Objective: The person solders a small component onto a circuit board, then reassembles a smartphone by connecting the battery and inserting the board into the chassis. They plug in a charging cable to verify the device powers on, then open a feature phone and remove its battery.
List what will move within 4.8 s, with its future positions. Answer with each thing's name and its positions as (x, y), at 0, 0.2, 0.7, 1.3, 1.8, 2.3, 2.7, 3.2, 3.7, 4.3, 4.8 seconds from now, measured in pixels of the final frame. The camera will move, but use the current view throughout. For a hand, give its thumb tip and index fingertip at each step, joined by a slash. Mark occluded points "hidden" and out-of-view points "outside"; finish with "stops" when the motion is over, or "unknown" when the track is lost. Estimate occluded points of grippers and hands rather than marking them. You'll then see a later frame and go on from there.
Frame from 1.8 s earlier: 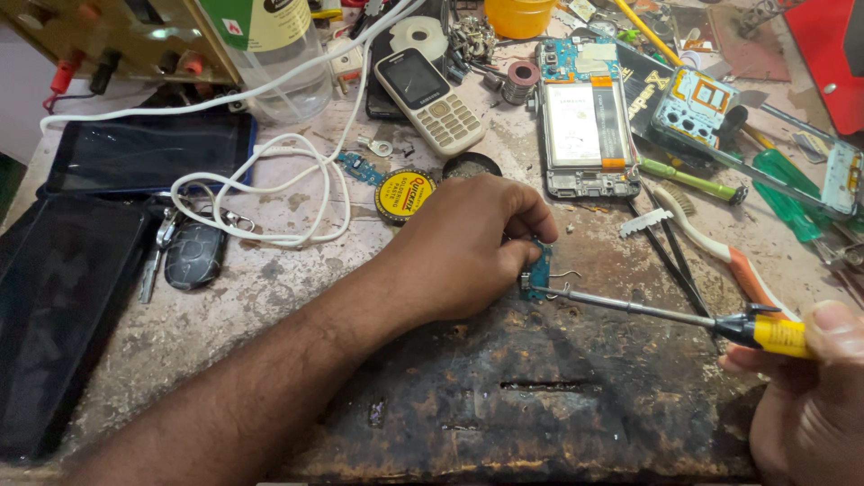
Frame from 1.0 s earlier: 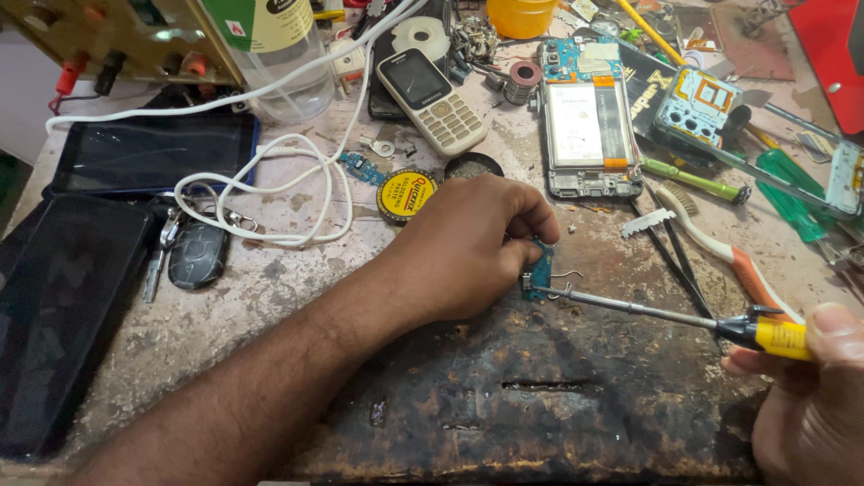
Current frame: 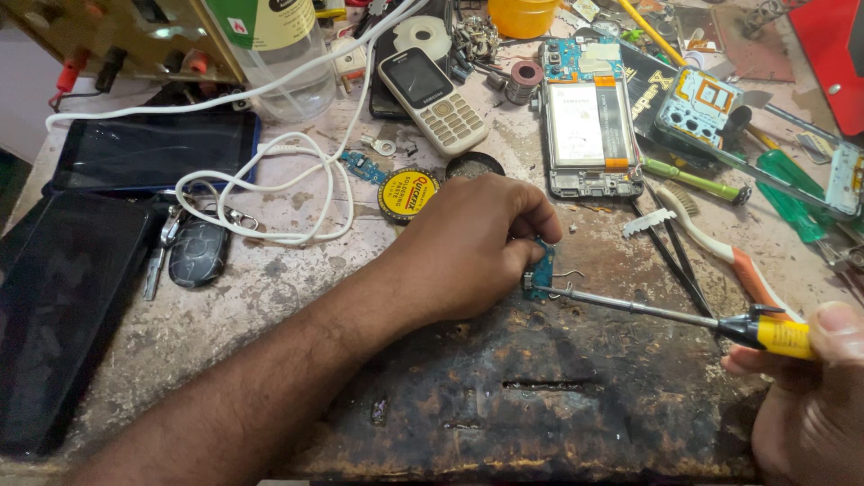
yellow soldering iron: (757, 332) (756, 333) (760, 334) (757, 334) (759, 334) (761, 333) (762, 332) (759, 330) (757, 330) (753, 326) outside
right hand: (828, 331)/(791, 332) (824, 331)/(786, 336) (833, 338)/(804, 335) (828, 335)/(794, 337) (828, 336)/(793, 340) (833, 337)/(802, 335) (835, 332)/(799, 335) (834, 332)/(799, 332) (832, 329)/(796, 333) (832, 324)/(802, 344) outside

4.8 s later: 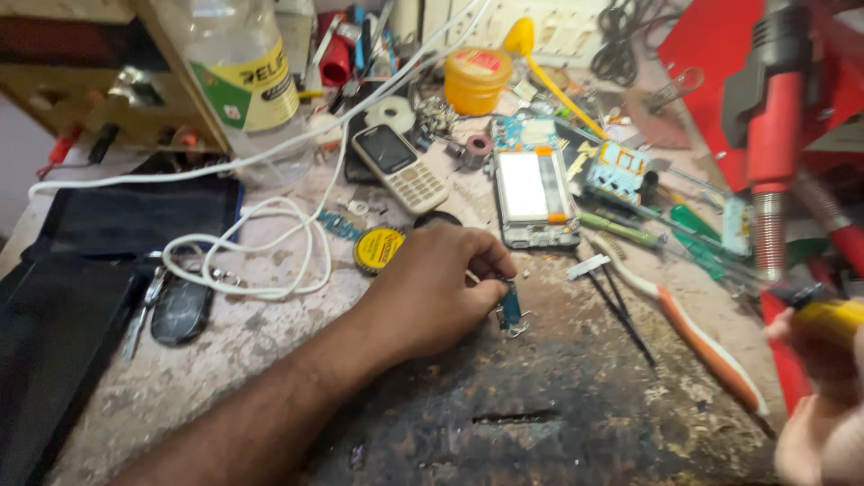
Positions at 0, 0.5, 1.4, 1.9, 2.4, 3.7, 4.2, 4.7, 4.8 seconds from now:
yellow soldering iron: (807, 305) outside (726, 86) stops
small blue charging-port circuit board: (509, 306) (518, 267) (493, 248) (519, 239) (541, 247) hidden hidden hidden hidden
left hand: (503, 286)/(505, 276) (502, 255)/(497, 248) (472, 242)/(487, 223) (499, 238)/(499, 228) (519, 258)/(525, 257) (514, 248)/(506, 217) (512, 243)/(505, 215) (503, 219)/(496, 201) (502, 216)/(499, 194)
right hand: (847, 323)/(818, 326) (837, 27)/outside (595, 311)/(601, 289) (563, 265)/(565, 224) (562, 260)/(560, 244) (554, 263)/(540, 230) (532, 242)/(597, 187) (522, 232)/(601, 149) (532, 226)/(612, 143)

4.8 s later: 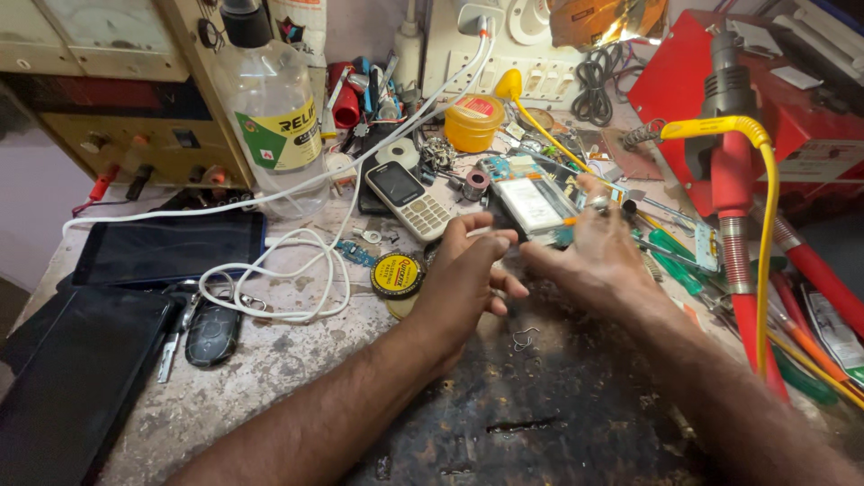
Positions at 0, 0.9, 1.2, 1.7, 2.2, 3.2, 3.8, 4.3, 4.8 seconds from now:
small blue charging-port circuit board: hidden (571, 383) (600, 369) (584, 382) (572, 374) (580, 372) (577, 371) (576, 368) (577, 355)
opened smartphone with exposed battery: (532, 204) (473, 356) (475, 357) (487, 376) (489, 379) (486, 377) (484, 370) (483, 367) (481, 359)
left hand: (498, 242)/(493, 222) (513, 457)/(529, 301) (531, 466)/(518, 318) (551, 476)/(519, 330) (553, 481)/(534, 319) (546, 468)/(556, 335) (539, 456)/(552, 356) (536, 457)/(556, 353) (540, 440)/(570, 350)
right hand: (525, 251)/(593, 175) (541, 436)/(532, 322) (584, 409)/(569, 318) (567, 420)/(556, 300) (571, 422)/(596, 289) (590, 406)/(589, 348) (586, 429)/(581, 338) (582, 412)/(576, 342) (584, 394)/(593, 330)

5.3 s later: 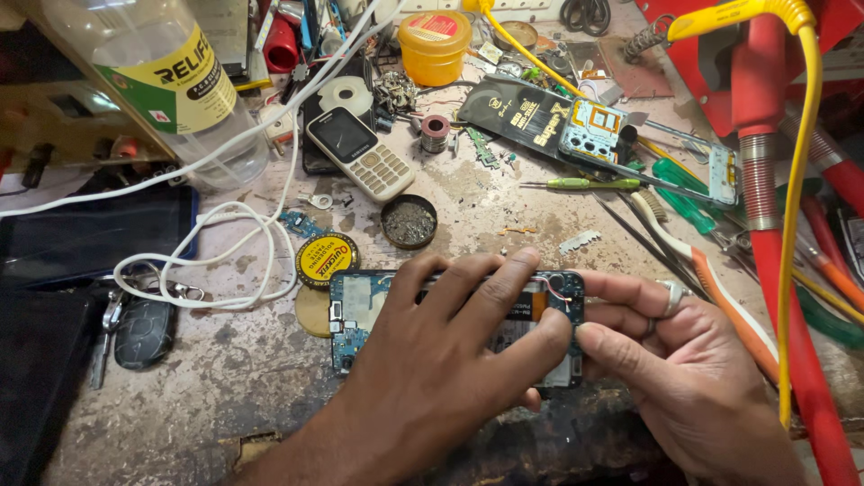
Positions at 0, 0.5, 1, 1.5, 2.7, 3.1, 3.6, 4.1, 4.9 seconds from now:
small blue charging-port circuit board: (568, 309) (566, 307) (566, 302) (575, 325) (579, 332) (577, 337) (575, 338) (568, 314) hidden
opened smartphone with exposed battery: (456, 328) (455, 327) (455, 326) (477, 337) (494, 328) (501, 337) (495, 344) (457, 332) (492, 351)
left hand: (531, 401)/(554, 320) (531, 359)/(548, 313) (530, 365)/(551, 312) (556, 445)/(559, 304) (544, 429)/(527, 280) (548, 436)/(522, 284) (558, 450)/(528, 280) (544, 418)/(518, 272) (564, 449)/(561, 295)
right hand: (593, 335)/(575, 287) (570, 336)/(555, 289) (568, 328)/(552, 290) (599, 350)/(596, 290) (596, 336)/(569, 313) (588, 336)/(569, 320) (584, 340)/(568, 318) (583, 328)/(572, 316) (592, 338)/(565, 320)

